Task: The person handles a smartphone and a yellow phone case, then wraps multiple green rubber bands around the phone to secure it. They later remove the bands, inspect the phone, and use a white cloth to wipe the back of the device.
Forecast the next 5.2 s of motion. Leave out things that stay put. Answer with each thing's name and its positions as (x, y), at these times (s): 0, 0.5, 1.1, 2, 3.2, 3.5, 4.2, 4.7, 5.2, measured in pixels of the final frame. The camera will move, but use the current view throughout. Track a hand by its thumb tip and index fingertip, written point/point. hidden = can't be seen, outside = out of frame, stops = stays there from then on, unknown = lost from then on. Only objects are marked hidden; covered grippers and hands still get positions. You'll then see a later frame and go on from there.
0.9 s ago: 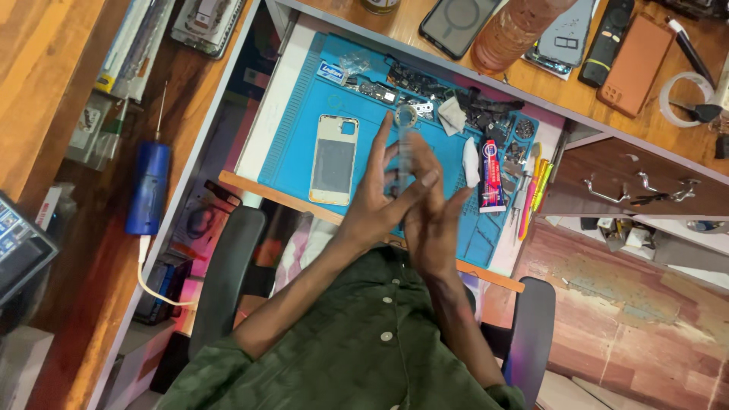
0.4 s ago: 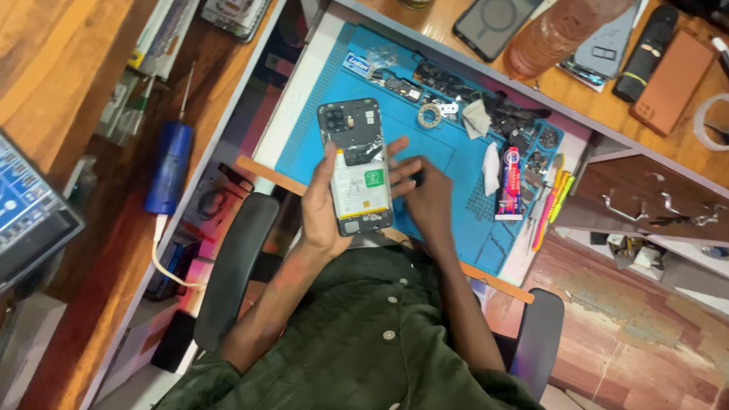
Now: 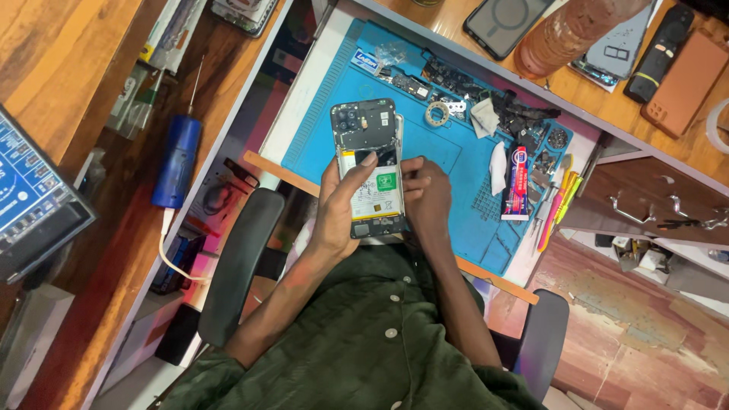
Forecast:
opened smartphone with exposed battery: (369, 169) (356, 157) (318, 151) (356, 161) (407, 166) (411, 168) (405, 174) (401, 173) (381, 174)
white phone back cover: (410, 160) (426, 162) (465, 166) (442, 169) (433, 173) (449, 166) (526, 164) (517, 171) (454, 183)
left hand: (368, 157)/(385, 138) (348, 142)/(376, 128) (301, 135)/(331, 117) (328, 146)/(383, 130) (386, 170)/(406, 111) (379, 160)/(397, 104) (435, 178)/(411, 130) (426, 169)/(406, 127) (412, 174)/(376, 132)
right hand: (410, 174)/(411, 175) (444, 181)/(446, 166) (475, 203)/(485, 190) (462, 200)/(461, 165) (419, 225)/(446, 162) (442, 219)/(449, 166) (461, 197)/(478, 167) (425, 208)/(455, 173) (440, 215)/(466, 170)

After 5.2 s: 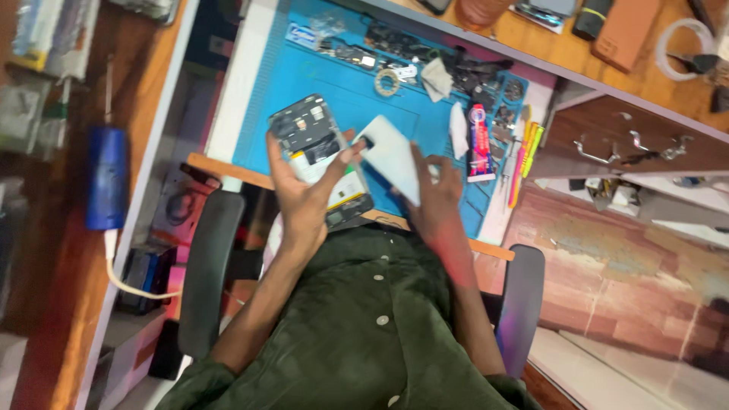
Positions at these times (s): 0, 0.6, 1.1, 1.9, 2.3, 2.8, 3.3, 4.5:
opened smartphone with exposed battery: (320, 162) (344, 170) (357, 172) (355, 166) (349, 161) (351, 165) (359, 167) (362, 166)
white phone back cover: (392, 158) (413, 183) stops
small thin metal blade: hidden hidden hidden (502, 141) (505, 135) (409, 153) (391, 154) (395, 155)
left hand: (351, 156)/(307, 118) (375, 163)/(336, 130) (387, 166)/(352, 133) (371, 156)/(345, 124) (388, 167)/(342, 121) (385, 165)/(344, 123) (361, 150)/(345, 123) (377, 166)/(323, 115)
right hand: (398, 193)/(415, 143) (506, 154)/(514, 145) (506, 157)/(510, 147) (512, 144)/(518, 141) (518, 142)/(515, 139) (417, 171)/(428, 161) (409, 173)/(420, 164) (405, 167)/(423, 154)

